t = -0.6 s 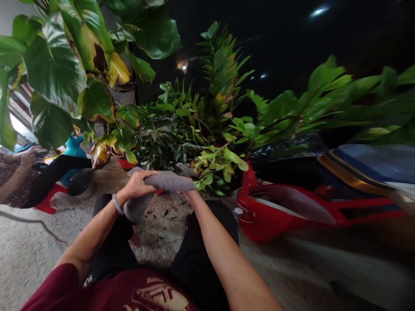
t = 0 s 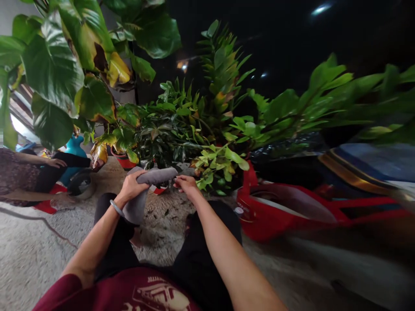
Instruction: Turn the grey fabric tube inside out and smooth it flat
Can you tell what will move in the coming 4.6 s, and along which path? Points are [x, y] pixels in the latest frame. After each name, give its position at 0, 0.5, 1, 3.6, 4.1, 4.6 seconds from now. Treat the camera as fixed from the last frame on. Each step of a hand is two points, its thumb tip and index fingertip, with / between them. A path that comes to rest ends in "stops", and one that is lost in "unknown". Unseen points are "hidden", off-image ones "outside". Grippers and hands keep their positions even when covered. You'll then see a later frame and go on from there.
grey fabric mitt: [143, 186] [151, 188] [156, 199] [159, 201] [158, 205] [157, 198]
left hand: [147, 186]/[149, 174] [150, 184]/[144, 172] [154, 192]/[152, 185] [149, 170]/[149, 166] [145, 166]/[146, 166] [142, 164]/[147, 165]
right hand: [173, 180]/[173, 180] [144, 204]/[150, 184] [154, 203]/[157, 191] [152, 193]/[155, 186] [153, 197]/[156, 190] [152, 192]/[155, 185]

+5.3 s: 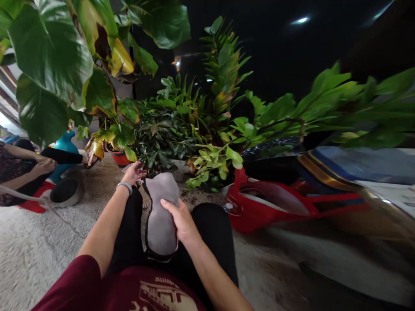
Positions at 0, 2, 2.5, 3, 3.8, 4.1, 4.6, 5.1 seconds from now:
grey fabric mitt: [162, 213] [152, 185] [150, 166] [155, 156] [163, 201] [191, 158] [177, 173] [159, 199]
right hand: [163, 196]/[164, 194] [146, 181]/[149, 176] [147, 168]/[150, 163] [155, 166]/[158, 160] [162, 187]/[163, 188] [183, 169]/[185, 166] [178, 169]/[177, 167] [160, 185]/[160, 184]

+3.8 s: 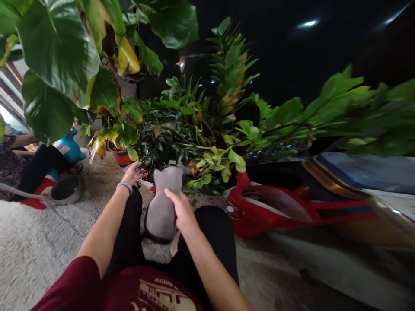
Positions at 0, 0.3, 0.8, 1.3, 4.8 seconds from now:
grey fabric mitt: [165, 202] [195, 160] [181, 175] [162, 200] [157, 179]
right hand: [165, 188]/[165, 188] [187, 171]/[189, 167] [182, 170]/[181, 168] [163, 185]/[163, 185] [151, 176]/[154, 171]

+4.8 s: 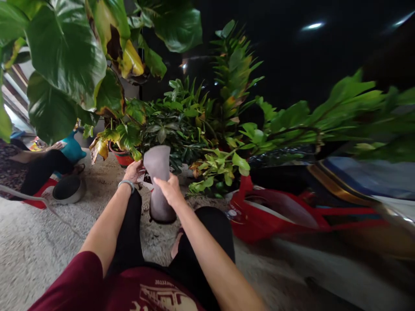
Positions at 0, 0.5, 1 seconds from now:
grey fabric mitt: [160, 181] [154, 166] [154, 161]
right hand: [154, 178]/[156, 173] [152, 170]/[154, 165] [153, 165]/[155, 158]

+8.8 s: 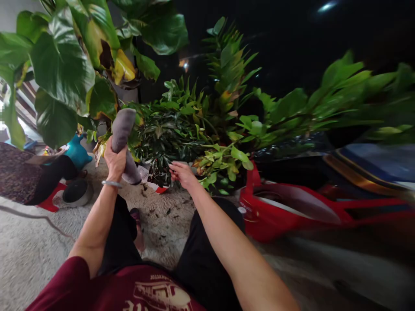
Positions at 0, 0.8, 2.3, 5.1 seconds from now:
grey fabric mitt: [123, 145] [136, 171] [121, 147] [170, 177]
left hand: [127, 148]/[119, 139] [139, 171]/[137, 159] [125, 153]/[119, 141] [170, 174]/[174, 160]

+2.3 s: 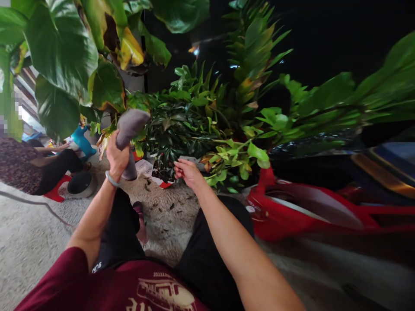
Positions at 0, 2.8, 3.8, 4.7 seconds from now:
grey fabric mitt: [126, 141] [177, 174] [178, 166] [163, 186]
left hand: [129, 147]/[123, 135] [177, 171]/[182, 156] [178, 167]/[180, 151] [163, 189]/[167, 175]

